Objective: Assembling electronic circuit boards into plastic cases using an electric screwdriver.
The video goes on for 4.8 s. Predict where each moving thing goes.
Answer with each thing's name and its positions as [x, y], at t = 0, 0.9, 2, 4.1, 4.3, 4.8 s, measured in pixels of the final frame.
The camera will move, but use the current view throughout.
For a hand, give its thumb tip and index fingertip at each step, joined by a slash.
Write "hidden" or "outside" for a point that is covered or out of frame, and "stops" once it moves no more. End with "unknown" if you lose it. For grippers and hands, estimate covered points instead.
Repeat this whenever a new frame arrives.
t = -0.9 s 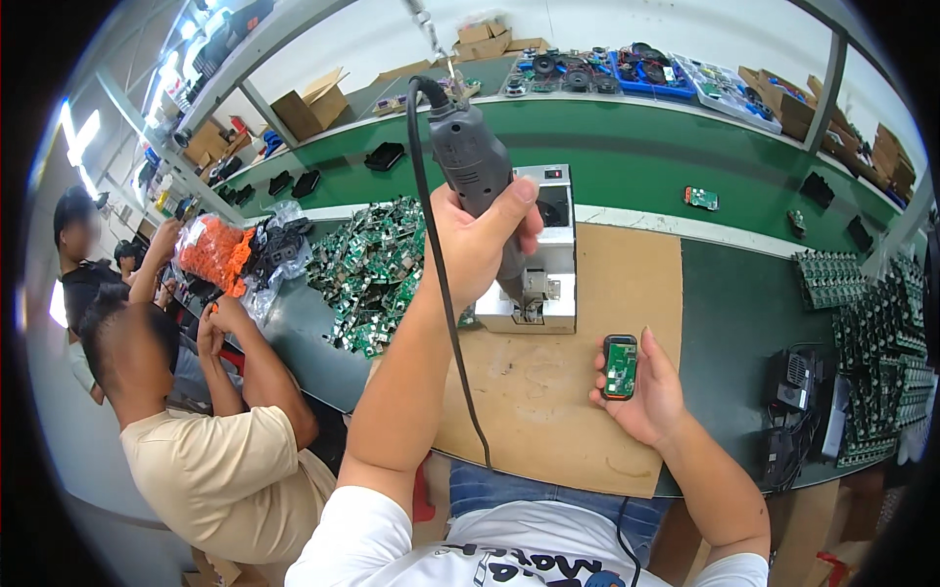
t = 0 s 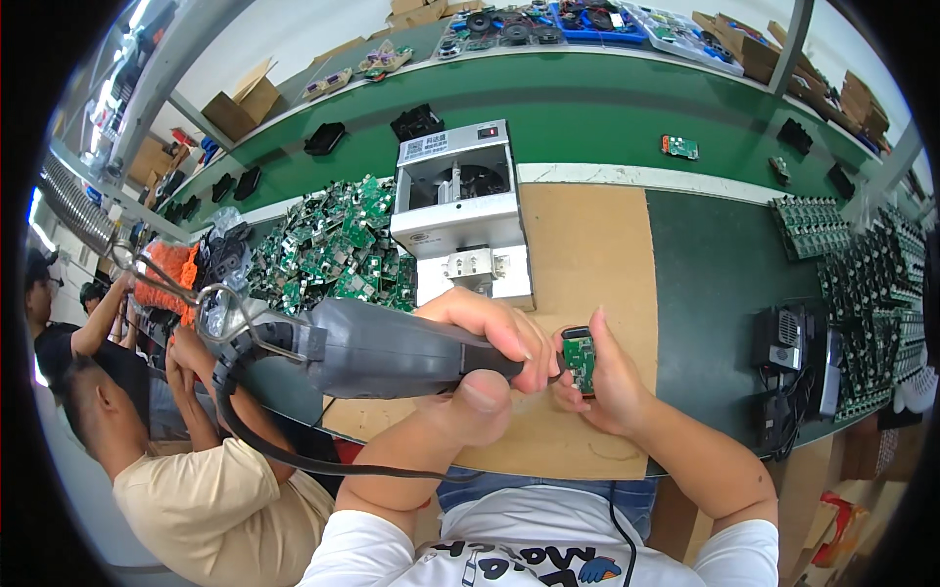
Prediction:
gray electric screwdriver: [404, 354] [405, 350] [186, 192] stops
black and orange case with fitted circuit board: [579, 361] [588, 354] [582, 313] [641, 154] stops
black plastic case with orange buttons: hidden [276, 366] [276, 366] [546, 341] [555, 332] [559, 313]
small green circuit board: hidden hidden hidden [500, 383] [549, 371] [552, 347]
left hand: [469, 398]/[513, 343] [481, 385]/[516, 333] [435, 422]/[426, 418] [476, 378]/[453, 339] [537, 380]/[506, 336] [552, 350]/[523, 313]
right hand: [603, 306]/[558, 352] [602, 303]/[560, 346] [592, 268]/[583, 279] [559, 321]/[549, 323] [559, 322]/[552, 323] [568, 339]/[567, 302]

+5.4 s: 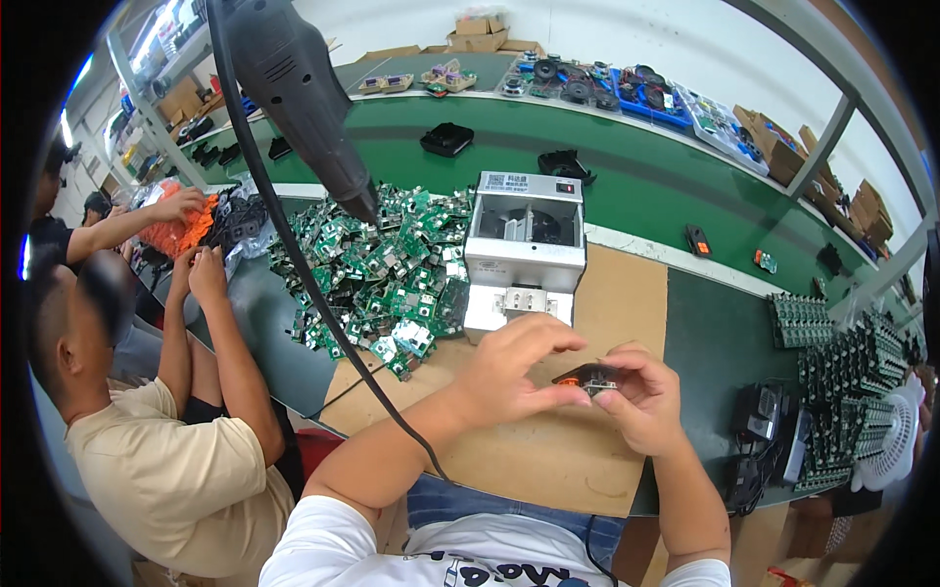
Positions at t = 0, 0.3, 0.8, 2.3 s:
gray electric screwdriver: [301, 100] [301, 100] [301, 100] [497, 311]
black plastic case with orange buttons: [586, 377] [597, 383] [585, 372] [576, 394]
small green circuit board: [598, 387] [599, 394] [589, 379] [576, 392]
left hand: [585, 396]/[576, 354] [583, 408]/[586, 376] [503, 339]/[445, 315] [610, 365]/[574, 279]
right hand: [600, 396]/[604, 365] [596, 410]/[611, 381] [609, 357]/[606, 347] [603, 349]/[555, 379]

